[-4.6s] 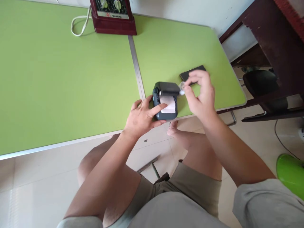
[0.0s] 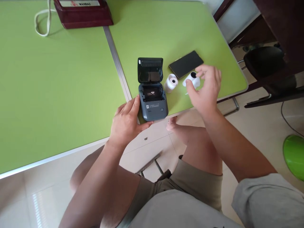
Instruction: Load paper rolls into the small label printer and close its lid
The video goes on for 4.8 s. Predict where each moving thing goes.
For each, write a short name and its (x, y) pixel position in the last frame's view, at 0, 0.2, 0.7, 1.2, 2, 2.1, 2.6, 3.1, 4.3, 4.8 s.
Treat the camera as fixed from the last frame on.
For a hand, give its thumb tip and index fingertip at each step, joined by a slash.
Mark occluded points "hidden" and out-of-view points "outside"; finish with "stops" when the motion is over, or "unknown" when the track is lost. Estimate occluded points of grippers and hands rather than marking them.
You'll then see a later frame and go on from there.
white paper roll with narrow core: (171, 82) (171, 82) (184, 93) (171, 111) (167, 103) (168, 106) (162, 113) (158, 120) (151, 119) (160, 122)
left hand: (154, 122)/(139, 96) (152, 121)/(140, 95) (157, 127)/(138, 91) (174, 117)/(175, 100) (137, 111)/(145, 109) (138, 112)/(146, 114) (153, 127)/(152, 107) (165, 127)/(163, 112) (157, 141)/(152, 105) (126, 130)/(153, 106)
right hand: (188, 83)/(193, 71) (172, 89)/(173, 75) (183, 94)/(188, 85) (171, 97)/(164, 100) (160, 109)/(166, 89) (164, 105)/(169, 90) (164, 114)/(164, 100) (153, 117)/(154, 115) (151, 126)/(159, 107) (152, 127)/(152, 116)

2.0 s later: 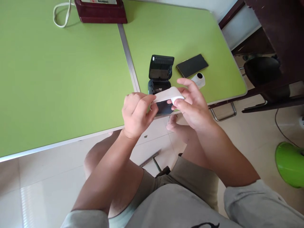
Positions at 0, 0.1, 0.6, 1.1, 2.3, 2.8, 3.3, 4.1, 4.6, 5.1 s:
white paper roll with narrow core: (176, 97) (177, 100) (172, 106) (168, 112) (162, 111) (171, 113) (189, 97) (174, 75) (168, 78) (169, 78)
left hand: (148, 103)/(158, 101) (150, 104)/(158, 105) (165, 117)/(165, 99) (174, 119)/(174, 104) (169, 128)/(165, 97) (148, 112)/(165, 98) (141, 95)/(120, 106) (136, 91)/(116, 100) (110, 68)/(121, 94) (108, 74)/(119, 94)
right hand: (170, 102)/(175, 86) (174, 99)/(178, 86) (177, 104)/(174, 94) (165, 107)/(163, 108) (161, 117)/(168, 102) (162, 118)/(164, 107) (190, 95)/(184, 91) (171, 79)/(171, 70) (167, 81)/(168, 78) (170, 82)/(170, 77)

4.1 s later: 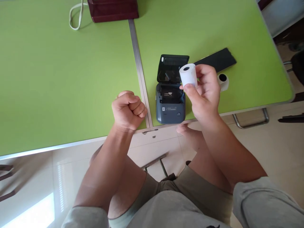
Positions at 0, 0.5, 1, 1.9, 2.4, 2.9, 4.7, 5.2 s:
white paper roll with narrow core: (189, 76) (180, 78) (181, 78) (173, 85) (170, 90) (170, 99) hidden hidden
left hand: (141, 95)/(120, 105) (112, 71)/(125, 97) (112, 76)/(124, 97) (143, 80)/(142, 99) (147, 80)/(145, 100) unknown
right hand: (183, 82)/(185, 68) (178, 84)/(181, 78) (182, 85)/(183, 77) (173, 92)/(174, 84) (175, 93)/(172, 92) (175, 111)/(175, 110) (175, 93)/(175, 87) (175, 99)/(177, 82)

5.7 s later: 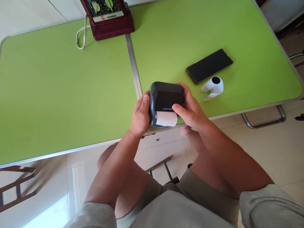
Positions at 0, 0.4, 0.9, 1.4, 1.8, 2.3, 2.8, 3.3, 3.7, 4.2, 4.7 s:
white paper roll with narrow core: hidden hidden hidden (162, 102) (162, 102) (163, 101) (199, 93) (188, 90) (184, 90) (185, 87) (185, 87)
left hand: (148, 92)/(159, 94) (147, 98)/(152, 91) stops
right hand: (168, 106)/(171, 87) (165, 102)/(168, 91) (166, 104)/(170, 85) (164, 93)/(165, 95) (167, 102)/(163, 98) (169, 101)/(157, 93) (189, 95)/(190, 91) (180, 96)/(183, 89) (180, 99)/(180, 79) (204, 90)/(220, 71) (201, 86)/(208, 77)

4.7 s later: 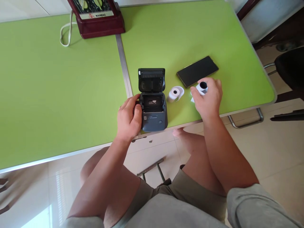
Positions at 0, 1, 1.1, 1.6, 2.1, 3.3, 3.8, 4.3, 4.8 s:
white paper roll with wide black core: (202, 89) (214, 82) (214, 81) (212, 81) (151, 105) (151, 109) (154, 110) hidden hidden
left hand: (138, 103)/(143, 96) (138, 104)/(143, 95) (138, 104)/(143, 96) (138, 104)/(143, 96) (137, 104)/(143, 96) (153, 114)/(141, 91) (155, 117)/(139, 87) (151, 108)/(143, 90) (141, 103)/(141, 95)
right hand: (191, 90)/(197, 82) (216, 82)/(220, 77) (218, 80)/(220, 77) (216, 78)/(219, 79) (156, 107)/(155, 109) (153, 116)/(162, 120) (162, 89)/(168, 68) (160, 102)/(174, 117) (156, 106)/(171, 117)

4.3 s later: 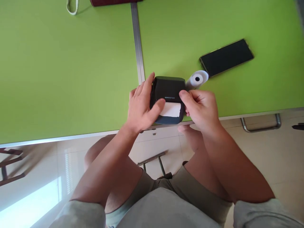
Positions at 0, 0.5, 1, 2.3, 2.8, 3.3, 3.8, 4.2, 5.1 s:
white paper roll with wide black core: hidden hidden hidden (168, 94) (168, 96) (244, 84) (230, 81) (237, 81) (237, 81)
white paper roll with narrow core: (197, 80) (197, 80) (197, 80) (197, 80) (197, 80) (197, 80) (197, 80) (196, 81) (172, 85)
left hand: (167, 96)/(158, 74) (155, 89)/(155, 80) (171, 126)/(153, 90) (168, 125)/(152, 92) stops
right hand: (178, 91)/(191, 110) (172, 95)/(188, 110) (177, 93)/(188, 112) (182, 80)/(181, 78) (177, 96)/(166, 87) (230, 80)/(236, 83) (219, 85)/(233, 67) (189, 88)/(188, 69) (180, 93)/(175, 76)

